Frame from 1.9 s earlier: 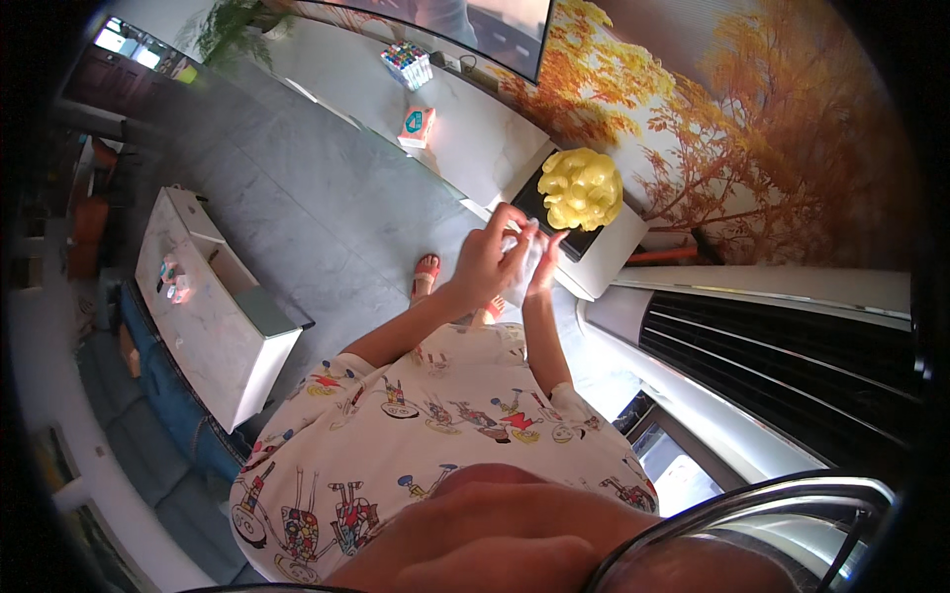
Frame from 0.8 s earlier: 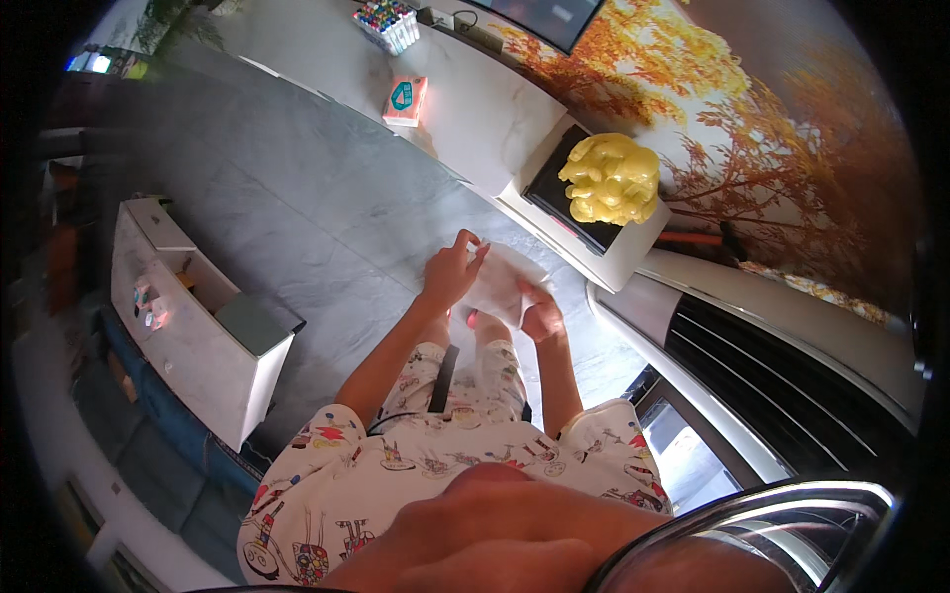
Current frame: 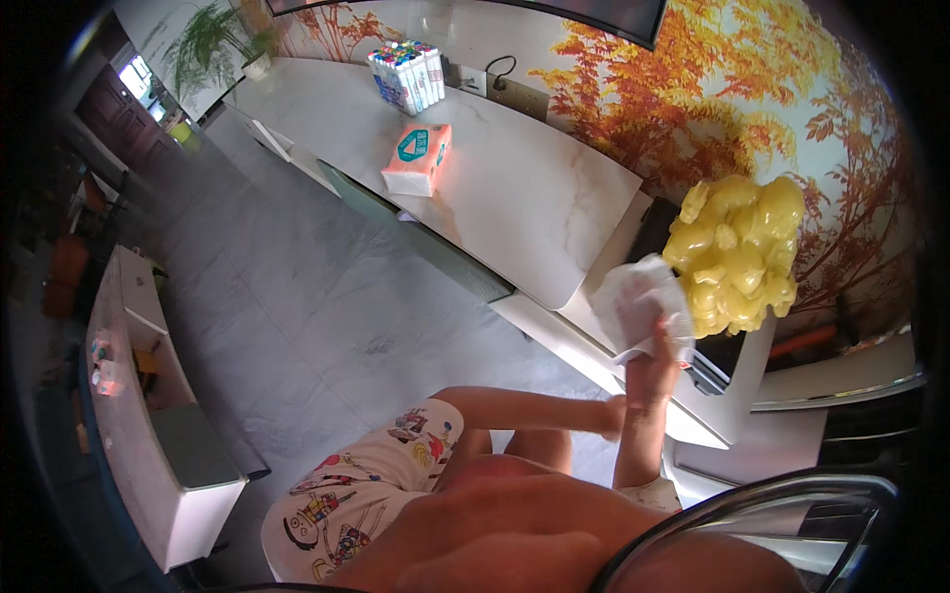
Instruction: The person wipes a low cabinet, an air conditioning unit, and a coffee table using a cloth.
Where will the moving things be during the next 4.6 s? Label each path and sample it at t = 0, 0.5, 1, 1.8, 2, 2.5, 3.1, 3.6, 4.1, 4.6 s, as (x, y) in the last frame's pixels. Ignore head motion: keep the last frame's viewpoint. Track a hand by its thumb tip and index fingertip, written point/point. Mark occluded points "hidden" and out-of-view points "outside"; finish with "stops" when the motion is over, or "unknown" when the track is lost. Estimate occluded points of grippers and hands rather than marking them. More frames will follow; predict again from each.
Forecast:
white wiping cloth: (641, 307) (631, 312) (599, 321) (617, 316) (662, 351) (683, 377) (746, 421) (712, 364) (731, 362) (732, 352)
left hand: (631, 444)/(632, 432) (591, 488)/(602, 473) (590, 472)/(597, 469) (614, 470)/(610, 469) (612, 479)/(609, 481) (574, 473)/(587, 475) (570, 484)/(588, 485) (576, 489)/(587, 484) (598, 489)/(603, 482) (599, 491)/(604, 484)
right hand: (666, 321)/(659, 296) (621, 335)/(616, 298) (581, 347)/(578, 317) (609, 332)/(605, 301) (655, 366)/(664, 335) (665, 382)/(686, 366) (757, 440)/(768, 414) (691, 369)/(728, 366) (724, 381)/(733, 366) (723, 372)/(728, 358)

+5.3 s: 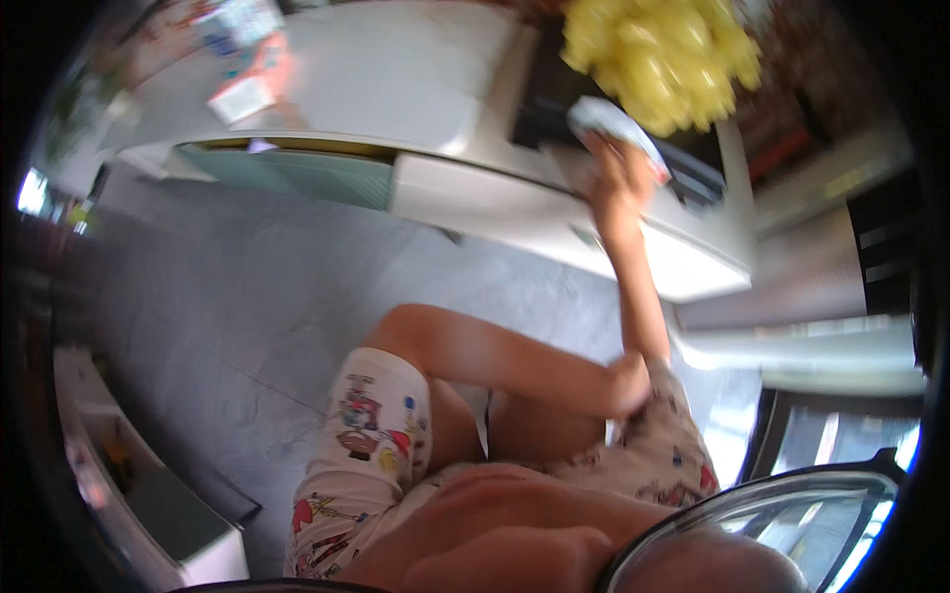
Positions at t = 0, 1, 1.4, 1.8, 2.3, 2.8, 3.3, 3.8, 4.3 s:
white wiping cloth: (612, 130) (557, 116) (556, 118) (609, 140) (533, 104) (679, 182) (688, 183) (654, 162) (671, 157)
small crumpled white tissue: hidden (488, 160) (500, 165) (511, 170) (495, 169) (479, 168) stops
left hand: (611, 416)/(609, 408) (495, 155)/(489, 132) (513, 156)/(507, 129) (520, 154)/(508, 129) (503, 158)/(501, 143) (492, 149)/(489, 130) (486, 151)/(486, 130) (487, 152)/(490, 135) (489, 152)/(484, 141)
right hand: (598, 166)/(591, 136) (514, 143)/(520, 127) (521, 146)/(521, 118) (592, 147)/(597, 140) (520, 143)/(525, 137) (685, 189)/(685, 173) (711, 161)/(715, 155) (668, 169)/(667, 130) (675, 162)/(692, 134)

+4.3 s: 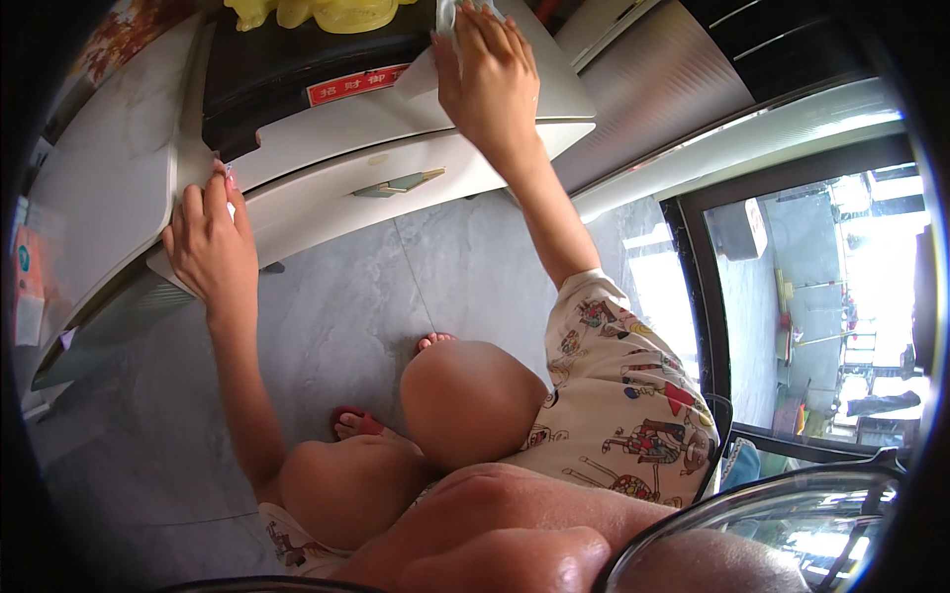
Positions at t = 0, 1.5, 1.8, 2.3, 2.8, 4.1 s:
white wiping cloth: (445, 42) (227, 54) (309, 44) (482, 31) (390, 59) hidden
right hand: (454, 45)/outside (222, 72)/(234, 24) (306, 81)/(293, 41) (504, 2)/outside (413, 25)/outside outside

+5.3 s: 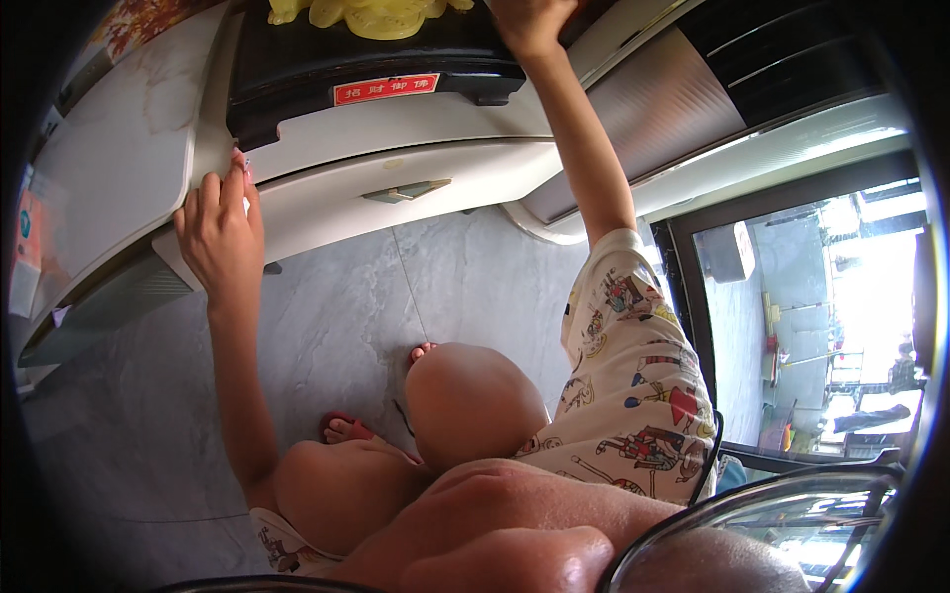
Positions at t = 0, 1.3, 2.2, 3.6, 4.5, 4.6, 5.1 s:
white wiping cloth: hidden outside outside hidden hidden hidden (493, 28)
small crumpled white tissue: (245, 205) (245, 203) (248, 193) (254, 190) (278, 180) (279, 180) (291, 175)
left hand: (242, 176)/(238, 156) (239, 171)/(236, 153) (239, 166)/(236, 146) (246, 166)/(242, 149) (281, 150)/(274, 133) stops
right hand: outside outside outside (425, 36)/(364, 14) (403, 5)/outside (407, 5)/outside (530, 54)/(470, 19)

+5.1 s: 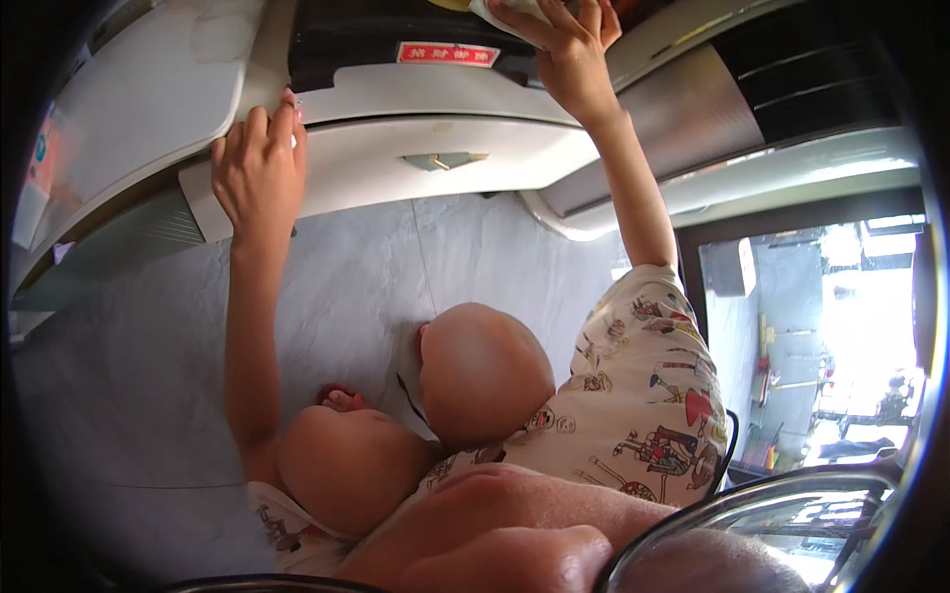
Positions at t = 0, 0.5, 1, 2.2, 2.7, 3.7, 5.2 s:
white wiping cloth: (512, 15) (497, 66) (394, 97) (317, 100) (240, 126) (336, 115) (277, 149)
small crumpled white tissue: (294, 142) (239, 160) (269, 212) hidden (440, 357) (431, 359) (421, 364)
left hand: (284, 120)/(280, 103) (233, 142)/(227, 125) (284, 163)/(280, 136) (484, 400)/(462, 355) (483, 381)/(477, 336) (474, 385)/(459, 351) (467, 376)/(464, 352)
right hand: (547, 44)/(491, 4) (514, 102)/(495, 36) (379, 135)/(384, 89) (326, 142)/(322, 93) (264, 159)/(242, 126) (357, 142)/(333, 110) (313, 171)/(283, 157)

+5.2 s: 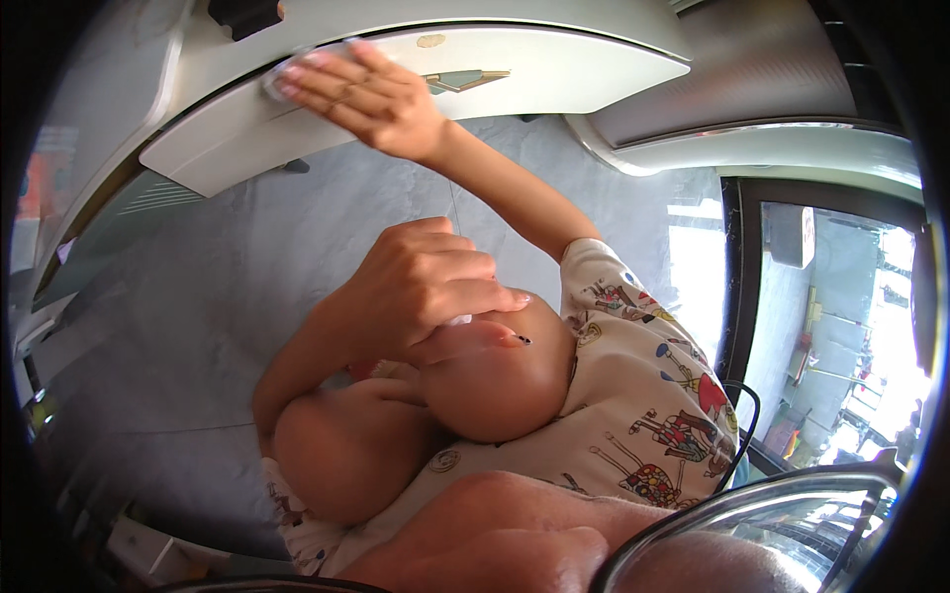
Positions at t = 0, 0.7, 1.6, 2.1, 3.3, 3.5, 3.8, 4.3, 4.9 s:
white wiping cloth: (291, 79) (311, 100) (303, 85) (328, 53) (561, 34) (577, 31) (588, 51) (593, 117) (522, 38)
white cabinet drawer: (419, 86) (419, 86) (419, 86) (419, 86) (399, 79) (399, 80) (405, 97) (400, 140) (395, 98)
small crumpled white tissue: (459, 319) (483, 312) (509, 316) (496, 341) (212, 142) (208, 144) (200, 170) (186, 241) (162, 177)
left hand: (509, 337)/(509, 307) (530, 334)/(525, 305) (566, 342)/(549, 312) (548, 352)/(516, 326) (247, 101)/(225, 83) (247, 100)/(226, 81) (240, 124)/(215, 111) (234, 183)/(192, 186) (196, 135)/(173, 133)
right hand: (337, 97)/(298, 86) (361, 105)/(329, 99) (344, 93)/(305, 88) (384, 58)/(352, 29) (598, 50)/(573, 26) (610, 52)/(589, 27) (615, 66)/(597, 41) (614, 127)/(604, 106) (522, 64)/(512, 33)

